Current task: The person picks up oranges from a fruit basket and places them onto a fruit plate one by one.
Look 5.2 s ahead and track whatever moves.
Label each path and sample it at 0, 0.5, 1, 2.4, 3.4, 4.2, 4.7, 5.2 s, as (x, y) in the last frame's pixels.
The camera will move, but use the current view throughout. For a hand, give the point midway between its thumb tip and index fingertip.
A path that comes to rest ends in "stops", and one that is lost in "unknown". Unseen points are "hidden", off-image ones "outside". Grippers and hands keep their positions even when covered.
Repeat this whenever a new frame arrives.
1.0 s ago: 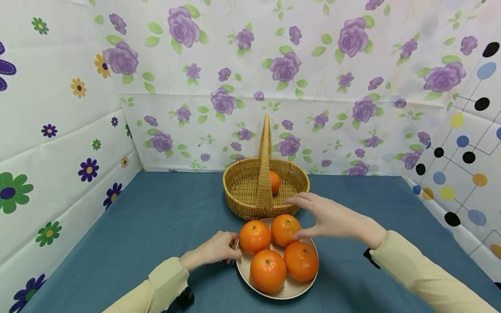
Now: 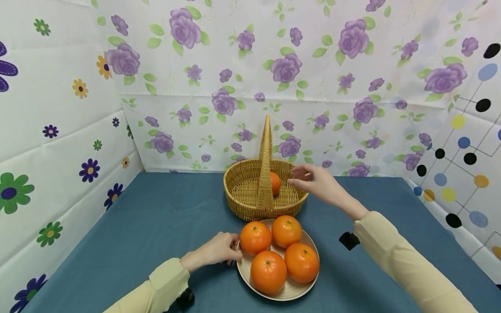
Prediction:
orange: (272, 183) (272, 183) (272, 183) (272, 183) (271, 184) (275, 179) (278, 175) (282, 173)
right hand: (286, 177) (282, 172) (277, 169) (273, 169) (264, 180) (272, 173) (274, 171) (279, 171)

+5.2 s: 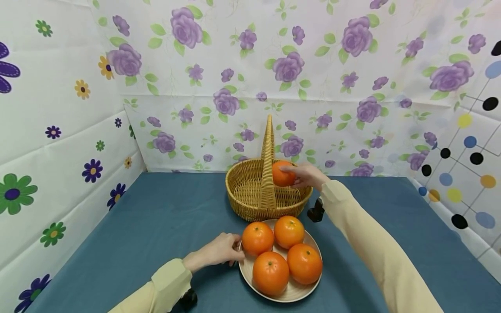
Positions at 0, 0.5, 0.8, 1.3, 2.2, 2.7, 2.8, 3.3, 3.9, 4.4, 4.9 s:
orange: (284, 173) (290, 173) (294, 174) (297, 177) (299, 192) (293, 205) (292, 207) (287, 218) (283, 229) (281, 234) (281, 236)
right hand: (281, 171) (291, 169) (294, 171) (299, 174) (302, 188) (297, 198) (295, 200) (289, 210) (285, 219) (284, 225) (285, 228)

